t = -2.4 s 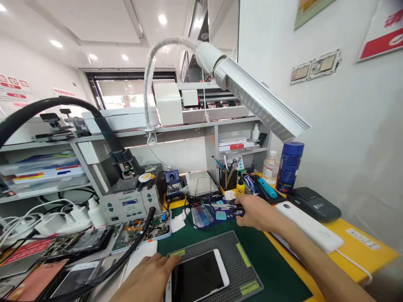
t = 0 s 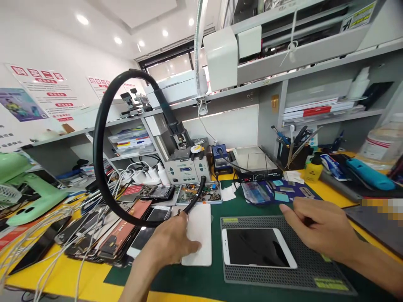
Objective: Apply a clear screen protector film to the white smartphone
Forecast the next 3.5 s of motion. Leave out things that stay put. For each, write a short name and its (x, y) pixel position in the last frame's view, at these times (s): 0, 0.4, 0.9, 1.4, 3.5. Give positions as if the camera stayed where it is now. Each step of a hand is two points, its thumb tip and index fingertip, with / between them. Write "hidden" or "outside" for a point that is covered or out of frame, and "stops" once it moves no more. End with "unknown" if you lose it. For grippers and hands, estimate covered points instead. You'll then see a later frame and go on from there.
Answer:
clear screen protector film: hidden (204, 228) (214, 228) (252, 227) hidden
left hand: (195, 243)/(188, 231) (197, 252)/(192, 231) (206, 214)/(202, 221) (242, 225)/(236, 226) outside
right hand: (284, 209)/(313, 230) (283, 211)/(311, 234) (282, 211)/(308, 232) (261, 237)/(254, 211) unknown

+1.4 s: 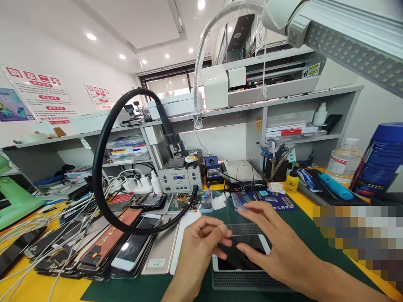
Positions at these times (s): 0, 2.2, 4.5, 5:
clear screen protector film: (238, 228) hidden (243, 260) (245, 263)
left hand: (230, 225)/(225, 228) outside (227, 261)/(223, 259) unknown

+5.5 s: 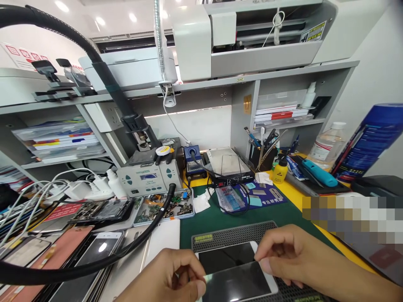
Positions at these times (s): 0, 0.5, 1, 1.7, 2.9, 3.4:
clear screen protector film: (238, 284) (237, 281) (260, 284) (274, 297) (270, 291) (233, 275)
right hand: (255, 265)/(260, 268) (256, 258)/(259, 261) (287, 259)/(287, 261) (312, 283)/(297, 274) (311, 284)/(294, 273) (252, 248)/(252, 248)

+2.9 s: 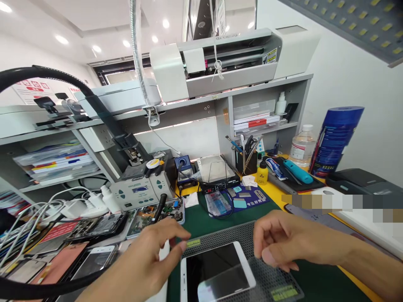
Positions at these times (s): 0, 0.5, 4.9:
clear screen protector film: (237, 282) (210, 273) (212, 274)
left hand: (184, 234)/(190, 231) (186, 260)/(185, 267) unknown
right hand: (266, 270)/(260, 264) (225, 246)/(229, 247) (225, 246)/(225, 248)

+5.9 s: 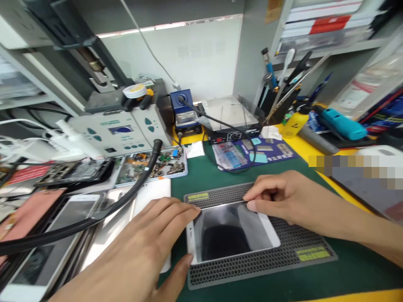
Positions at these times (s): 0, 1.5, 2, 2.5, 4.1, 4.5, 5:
clear screen protector film: (232, 231) (223, 231) (223, 234) (225, 233) (225, 232) (224, 230) (223, 233)
right hand: (240, 204)/(239, 208) (237, 203)/(237, 205) (241, 205)/(239, 207) (241, 203)/(239, 208) (264, 204)/(251, 200) (250, 207)/(246, 203) (245, 211)/(248, 206)

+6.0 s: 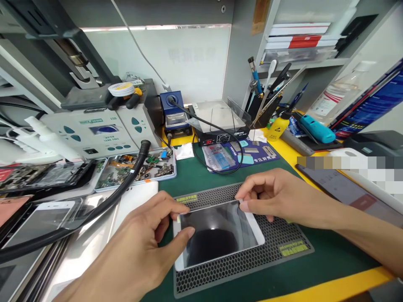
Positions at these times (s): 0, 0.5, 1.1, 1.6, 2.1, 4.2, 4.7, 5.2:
left hand: (188, 224)/(189, 217) (189, 226)/(188, 217) (183, 232)/(189, 215) (181, 231)/(182, 221) (183, 231)/(182, 219) (185, 233)/(183, 219) (184, 232)/(183, 218) (179, 226)/(185, 222)

